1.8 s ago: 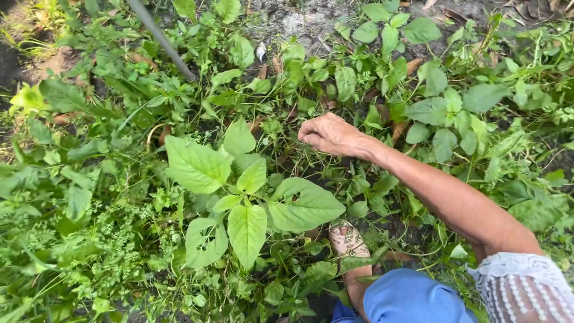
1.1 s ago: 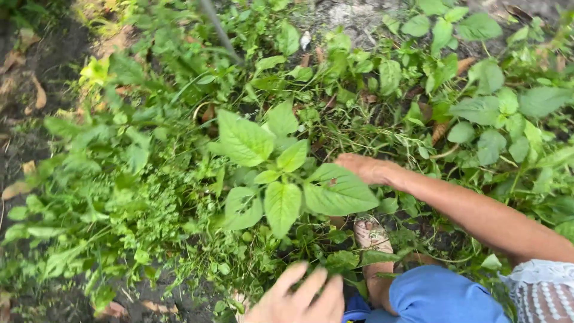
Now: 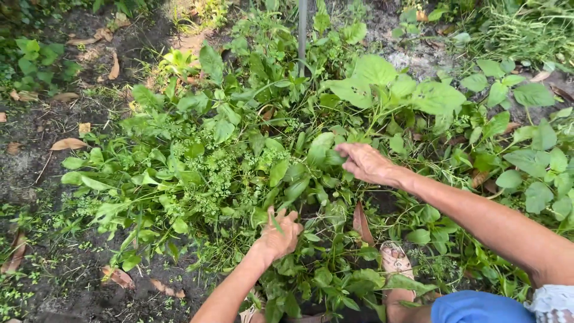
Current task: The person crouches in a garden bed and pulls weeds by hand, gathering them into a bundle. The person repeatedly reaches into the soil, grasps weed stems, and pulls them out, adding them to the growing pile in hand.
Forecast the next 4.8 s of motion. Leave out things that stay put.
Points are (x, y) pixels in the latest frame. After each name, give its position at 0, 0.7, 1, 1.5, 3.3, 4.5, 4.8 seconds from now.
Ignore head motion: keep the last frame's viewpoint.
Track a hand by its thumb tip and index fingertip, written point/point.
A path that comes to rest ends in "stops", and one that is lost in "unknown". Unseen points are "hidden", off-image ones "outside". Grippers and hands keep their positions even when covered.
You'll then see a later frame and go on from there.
left hand: (291, 221)/(282, 218) (277, 213)/(280, 217) (266, 205)/(269, 208) (313, 261)/(313, 237) (250, 218)/(262, 209) (290, 232)/(291, 226) (291, 269)/(293, 248)
right hand: (347, 165)/(336, 152) (312, 196)/(306, 193) (310, 211)/(299, 210) (285, 197)/(287, 184) (303, 184)/(298, 182) (289, 205)/(287, 195) (294, 207)/(287, 191)

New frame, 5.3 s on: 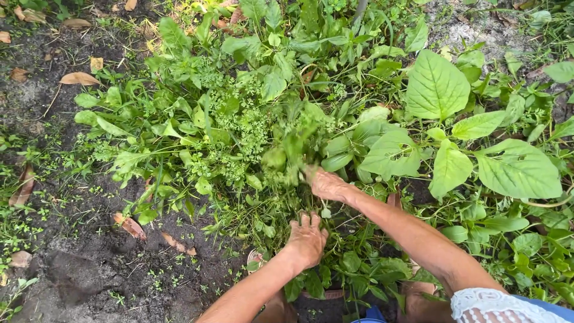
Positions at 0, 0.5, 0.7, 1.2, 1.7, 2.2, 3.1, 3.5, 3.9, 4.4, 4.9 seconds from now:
left hand: (307, 243)/(327, 229) (335, 245)/(327, 221) (344, 214)/(335, 198) (267, 205)/(269, 190) (277, 201)/(280, 187) (267, 200)/(278, 191) (306, 189)/(310, 180) (293, 187)/(297, 187) (257, 175)/(249, 180) (267, 193)/(270, 187) (261, 196)/(264, 188)
right hand: (317, 189)/(305, 180) (316, 172)/(311, 163) (313, 163)/(314, 164) (312, 164)/(306, 161) (305, 175)/(293, 167) (294, 178)/(293, 173) (301, 159)/(303, 160) (305, 168)/(297, 164) (315, 164)/(298, 171) (303, 180)/(293, 161) (313, 179)/(300, 175)

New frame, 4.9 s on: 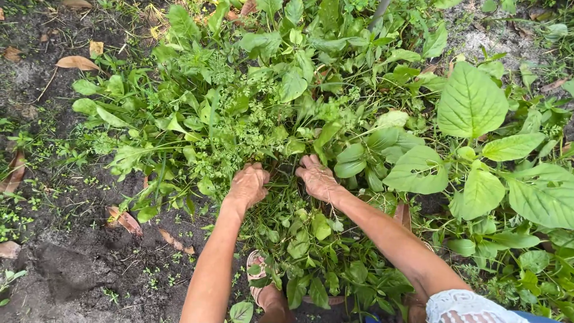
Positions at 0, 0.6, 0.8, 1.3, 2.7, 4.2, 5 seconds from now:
bundle of thin green weeds: hidden hidden hidden hidden (190, 145) (278, 154) (266, 164)
left hand: (263, 194)/(266, 186) (270, 191)/(271, 182) (276, 186)/(280, 182) (288, 178)/(293, 180) (196, 126)/(203, 127) (273, 150)/(278, 152) (262, 164)/(264, 156)
right hand: (316, 180)/(302, 175) (307, 174)/(303, 171) (319, 161)/(311, 164) (309, 176)/(309, 180) (308, 181)/(306, 176) (300, 163)/(305, 161) (289, 169)/(286, 157)

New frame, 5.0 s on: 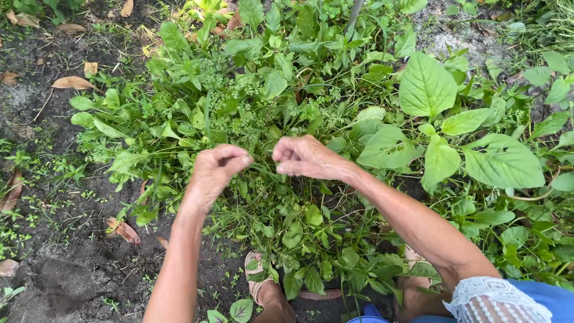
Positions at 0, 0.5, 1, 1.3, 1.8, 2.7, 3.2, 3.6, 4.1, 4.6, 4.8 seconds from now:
bundle of thin green weeds: (255, 165) (274, 152) (289, 156) (290, 158) (287, 156) (269, 142) (251, 144) (207, 127) (95, 140) (171, 130) (196, 133)
left hand: (250, 165)/(252, 158) (272, 150)/(274, 146) (287, 157)/(287, 153) (287, 155)/(288, 152) (283, 155)/(284, 153) (267, 138)/(270, 138) (248, 129)/(252, 133) (213, 122)/(215, 127) (94, 130)/(98, 143) (174, 122)/(174, 133) (197, 128)/(197, 137)
right hand: (277, 169)/(274, 158) (319, 179)/(309, 181) (328, 188)/(332, 169) (336, 173)/(322, 167) (315, 165)/(313, 164) (272, 136)/(272, 134) (275, 165)/(280, 153) (314, 188)/(301, 189) (310, 170)/(308, 171) (301, 179)/(300, 177) (300, 181)/(306, 172)

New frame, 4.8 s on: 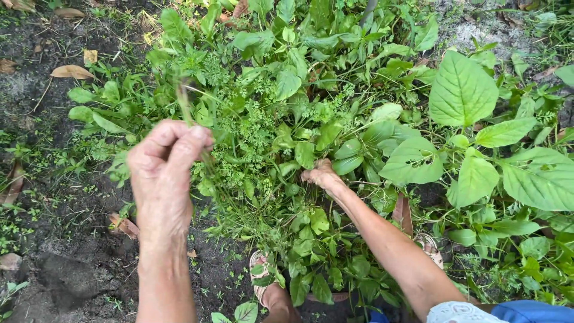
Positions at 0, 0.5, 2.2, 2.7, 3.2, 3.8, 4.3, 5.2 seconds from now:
bundle of thin green weeds: (197, 136) (258, 167) (46, 145) (223, 140) (287, 149) (251, 136) (277, 141) (289, 166)
left hand: (199, 131)/(198, 141) (258, 158)/(263, 166) (38, 143)/(42, 139) (221, 134)/(227, 137) (281, 148)/(288, 152) (247, 137)/(255, 141) (269, 141)/(278, 147) (290, 164)/(294, 173)
right hand: (305, 179)/(311, 170) (295, 173)/(294, 175) (322, 189)/(301, 181) (319, 179)/(318, 183) (296, 160)/(297, 165) (314, 180)/(312, 179) (348, 173)/(332, 172) (312, 174)/(319, 176)

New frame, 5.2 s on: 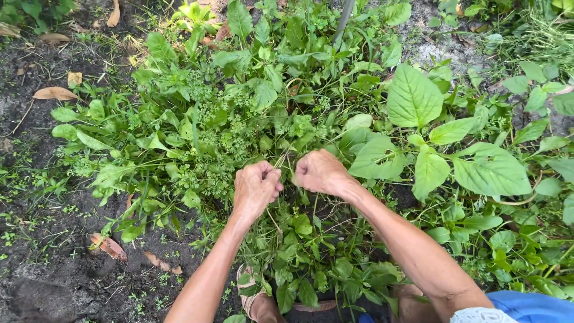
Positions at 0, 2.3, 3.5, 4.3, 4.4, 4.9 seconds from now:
bundle of thin green weeds: (274, 175) (277, 161) (253, 147) (271, 149) (271, 148) (277, 153)
left hand: (276, 173)/(279, 182) (278, 161)/(283, 169) (254, 143)/(259, 139) (273, 153)/(278, 148) (274, 153)/(279, 149) (279, 155)/(285, 153)
right hand: (298, 183)/(305, 185) (322, 173)/(323, 174) (314, 181)/(303, 184) (324, 194)/(312, 196) (323, 191)/(314, 192) (324, 196)/(324, 196)

